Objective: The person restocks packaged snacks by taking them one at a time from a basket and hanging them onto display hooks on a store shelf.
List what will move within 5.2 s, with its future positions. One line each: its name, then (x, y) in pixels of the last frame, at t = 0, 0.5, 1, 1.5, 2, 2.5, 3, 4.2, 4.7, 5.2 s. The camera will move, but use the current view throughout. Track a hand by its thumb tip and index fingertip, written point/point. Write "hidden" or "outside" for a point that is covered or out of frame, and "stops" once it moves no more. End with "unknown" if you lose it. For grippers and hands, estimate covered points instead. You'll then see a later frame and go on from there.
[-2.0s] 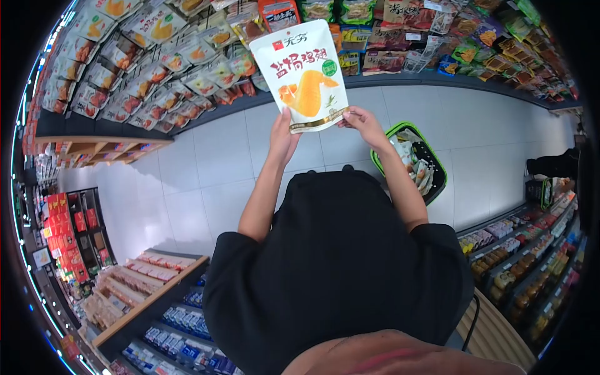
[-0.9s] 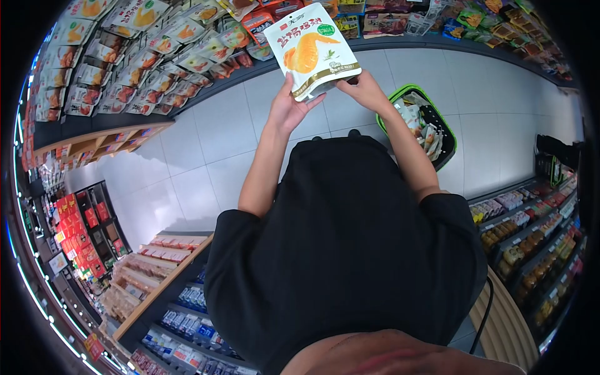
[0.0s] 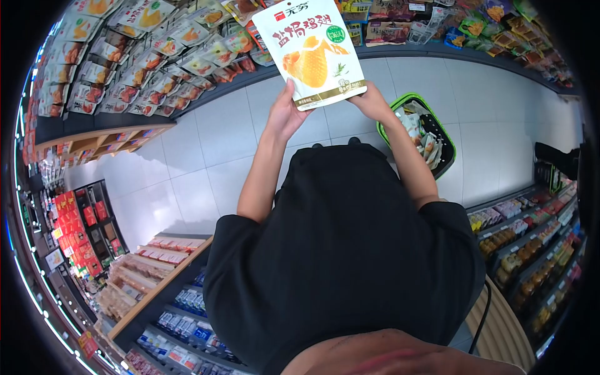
white salt-baked chicken wing pouch: (312, 53) (315, 51) (320, 45) (341, 49) (332, 66) (299, 76) (215, 110) (152, 100) (150, 83) (133, 88)
left hand: (288, 81)/(306, 74) (290, 80)/(308, 72) (292, 73)/(309, 66) (324, 70)/(334, 65) (320, 84)/(327, 83) (277, 107)/(289, 104) (199, 147)/(212, 154) (144, 124)/(156, 126) (142, 108)/(147, 114) (124, 115)/(127, 116)
right hand: (343, 96)/(338, 87) (345, 97)/(341, 89) (346, 95)/(340, 87) (378, 74)/(363, 76) (376, 78)/(359, 87) (339, 84)/(330, 97) (225, 123)/(244, 128) (155, 92)/(168, 93) (148, 80)/(158, 81) (126, 94)/(132, 94)

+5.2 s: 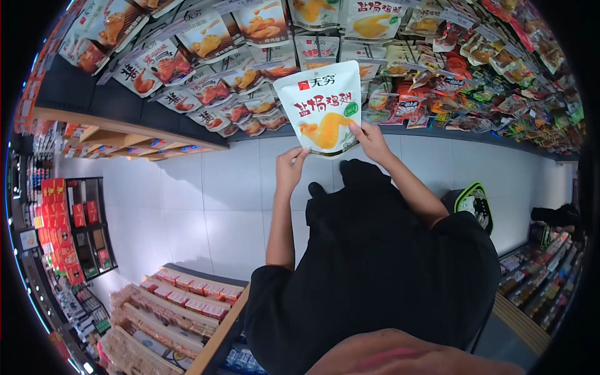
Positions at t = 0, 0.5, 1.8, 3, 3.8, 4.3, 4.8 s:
white salt-baked chicken wing pouch: (322, 110) (326, 71) (314, 32) (314, 12) stops
left hand: (308, 150)/(304, 152) (313, 105)/(311, 108) (294, 54)/(302, 64) (305, 56)/(301, 50) (282, 201)/(285, 201) (297, 205)/(298, 205) (377, 211)/(375, 211)
right hand: (352, 126)/(349, 129) (351, 70)/(345, 77) (347, 23)/(342, 28) (354, 45)/(359, 34) (394, 223)/(392, 223) (395, 243)/(393, 243) (402, 291)/(400, 291)

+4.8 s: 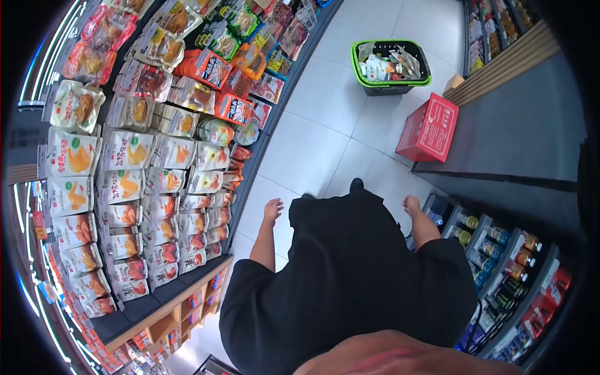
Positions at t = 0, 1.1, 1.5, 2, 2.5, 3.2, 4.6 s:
left hand: (278, 200)/(281, 199) (309, 95)/(311, 98) (315, 95)/(317, 99) (349, 60)/(349, 65) (341, 74)/(342, 80) (355, 104)/(358, 112) (356, 111)/(360, 118)
right hand: (405, 197)/(404, 198) (412, 114)/(410, 117) (413, 76)/(412, 80) (412, 48)/(411, 51) (395, 52)/(394, 55) (377, 68)/(376, 65) (387, 65)/(388, 64)

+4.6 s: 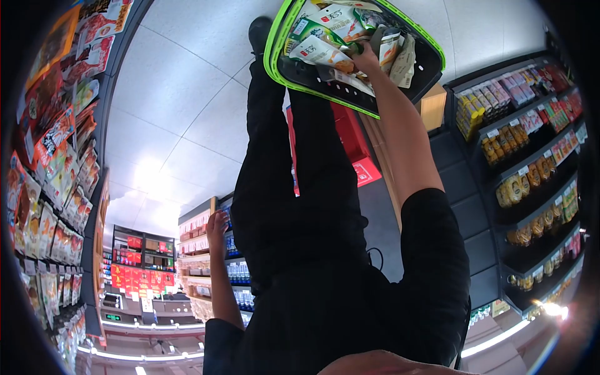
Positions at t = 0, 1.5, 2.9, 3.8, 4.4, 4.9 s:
green pickled chicken feet pouch: (321, 37) (321, 37) (344, 47) (291, 282) (291, 322) (210, 330)
left hand: (217, 215)/(221, 211) (208, 209)/(213, 205) (211, 206)/(214, 199) outside/(287, 370) outside outside/(234, 371)
right hand: (354, 53)/(361, 44) (373, 47)/(376, 45) (361, 55)/(370, 49) (400, 371)/(389, 344) (364, 371)/(369, 369) outside

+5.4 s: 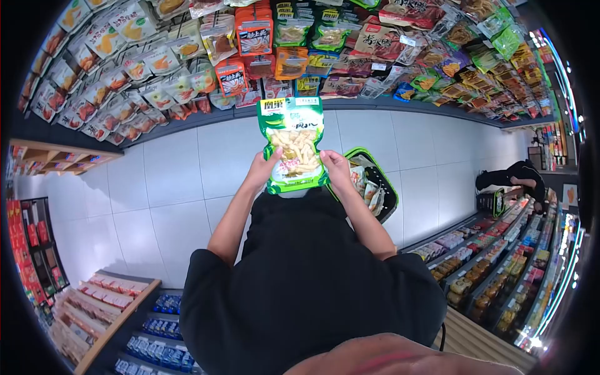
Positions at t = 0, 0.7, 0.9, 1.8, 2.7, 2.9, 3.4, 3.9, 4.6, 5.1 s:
green pickled chicken feet pouch: (293, 146) (297, 124) (309, 104) (323, 69) (306, 58) (302, 56) (297, 46) (295, 44) (294, 34) (291, 33)
left hand: (280, 148)/(285, 150) (286, 125)/(289, 128) (307, 101)/(307, 106) (327, 59)/(324, 63) (294, 46)/(293, 51) (289, 42)/(290, 49) (284, 31)/(283, 40) (281, 32)/(281, 40) (283, 22)/(284, 26) (288, 35)/(283, 34)
right hand: (322, 152)/(317, 154) (320, 130)/(315, 132) (334, 106)/(328, 107) (345, 69)/(348, 72) (324, 42)/(322, 44) (316, 43)/(316, 46) (313, 32)/(313, 36) (313, 29)/(314, 33) (310, 21)/(310, 25) (317, 45)/(317, 44)

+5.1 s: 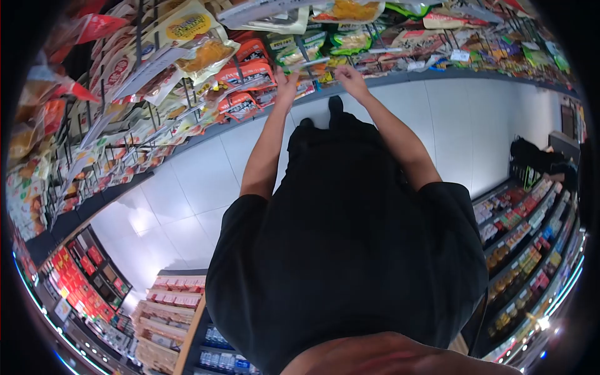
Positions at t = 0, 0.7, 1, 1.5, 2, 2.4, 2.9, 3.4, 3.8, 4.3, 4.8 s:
left hand: (295, 71)/(286, 64) (285, 134)/(282, 133) (294, 180)/(293, 177) (303, 203)/(302, 201) (291, 223)/(292, 219) (283, 237)/(284, 234) (288, 231)/(290, 228) (306, 232)/(305, 229) (327, 257)/(323, 255) (330, 272)/(329, 273) (333, 272)/(332, 273)
right hand: (337, 74)/(336, 68) (391, 177)/(389, 176) (390, 192)/(388, 191) (380, 222)/(377, 221) (378, 223)/(375, 224) (374, 254)/(372, 255) (381, 249)/(381, 247) (396, 243)/(394, 244) (407, 209)/(406, 208) (397, 175)/(396, 172) (393, 183)/(394, 179)

